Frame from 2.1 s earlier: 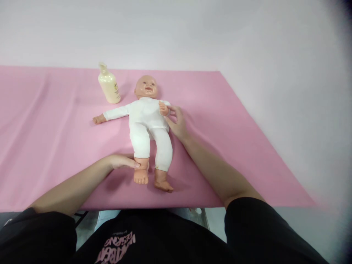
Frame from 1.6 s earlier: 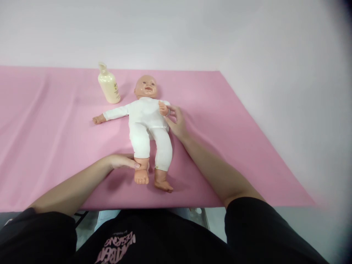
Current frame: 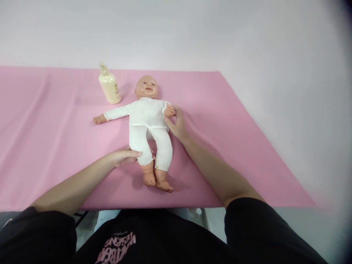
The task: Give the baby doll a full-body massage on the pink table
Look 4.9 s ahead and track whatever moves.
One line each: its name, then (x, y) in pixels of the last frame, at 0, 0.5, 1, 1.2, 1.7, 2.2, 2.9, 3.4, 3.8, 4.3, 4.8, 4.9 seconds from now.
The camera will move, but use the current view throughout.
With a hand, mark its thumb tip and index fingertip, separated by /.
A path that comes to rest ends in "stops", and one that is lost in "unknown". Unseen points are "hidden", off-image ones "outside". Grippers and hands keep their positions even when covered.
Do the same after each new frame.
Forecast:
left hand: (143, 154)/(153, 155) (137, 133)/(147, 141) (141, 141)/(148, 143) stops
right hand: (164, 117)/(168, 108) (175, 111)/(171, 109) (174, 111)/(171, 112) (172, 111)/(170, 112) (177, 109)/(171, 114) (177, 110)/(171, 114) (176, 109)/(171, 114) (170, 111)/(171, 112) (170, 111)/(170, 112) (173, 110)/(171, 112) (168, 112)/(170, 113) (168, 113)/(170, 112)

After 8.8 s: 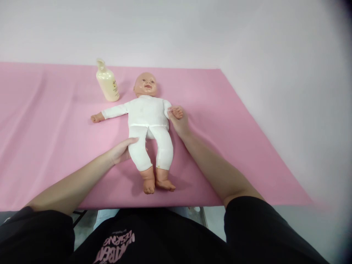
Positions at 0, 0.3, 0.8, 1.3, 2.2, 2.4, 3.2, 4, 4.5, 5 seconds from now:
left hand: (139, 139)/(146, 142) (139, 137)/(145, 141) (134, 130)/(143, 137) (134, 127)/(140, 131) (137, 131)/(140, 130) (139, 134)/(144, 139) (141, 156)/(155, 156) (137, 164)/(145, 155) (110, 123)/(105, 119) (108, 118)/(113, 117)
right hand: (167, 111)/(170, 111) (169, 109)/(170, 111) (173, 107)/(170, 111) (169, 109)/(170, 110) (200, 103)/(192, 105) (199, 103)/(196, 105) unknown

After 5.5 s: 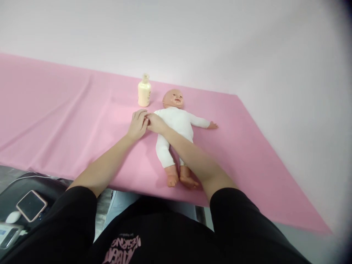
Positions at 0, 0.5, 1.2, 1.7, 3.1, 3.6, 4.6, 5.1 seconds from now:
left hand: (147, 119)/(149, 115) (150, 120)/(152, 114) (149, 119)/(148, 108) (154, 125)/(149, 110) (140, 122)/(140, 115) (180, 152)/(184, 152) (181, 161)/(190, 164) (181, 159)/(188, 161)
right hand: (144, 124)/(141, 122) (145, 123)/(145, 123) (144, 120)/(146, 121) (147, 110)/(145, 116) (174, 167)/(160, 157) (173, 162)/(170, 151) (181, 189)/(176, 180) (171, 187)/(169, 181)

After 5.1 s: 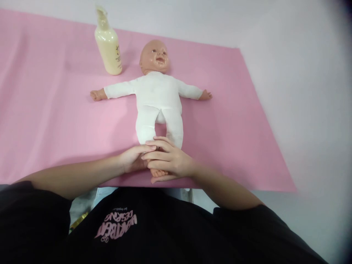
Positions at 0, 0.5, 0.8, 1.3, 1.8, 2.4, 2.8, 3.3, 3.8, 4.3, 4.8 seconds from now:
left hand: (158, 148)/(169, 147) (156, 146)/(163, 146) (152, 138)/(159, 144) (147, 129)/(154, 133) (147, 138)/(146, 121) (158, 164)/(163, 167) (156, 162)/(164, 152) (156, 160)/(160, 160) (155, 158)/(159, 163) (154, 157)/(159, 162) (154, 154)/(159, 158)
right hand: (150, 179)/(148, 171) (149, 178)/(145, 166) (163, 167)/(151, 153) (158, 156)/(156, 143) (164, 144)/(165, 145) (183, 135)/(171, 137) (162, 160)/(158, 146) (158, 154)/(161, 153) (166, 172)/(166, 157) (166, 164)/(162, 159) (169, 167)/(167, 164)

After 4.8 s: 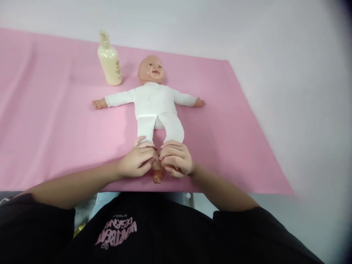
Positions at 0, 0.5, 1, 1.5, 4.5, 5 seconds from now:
right hand: (165, 170)/(164, 167) (161, 162)/(164, 166) (158, 167)/(162, 168) (157, 170)/(162, 170) (140, 161)/(142, 156) (140, 161)/(143, 159)

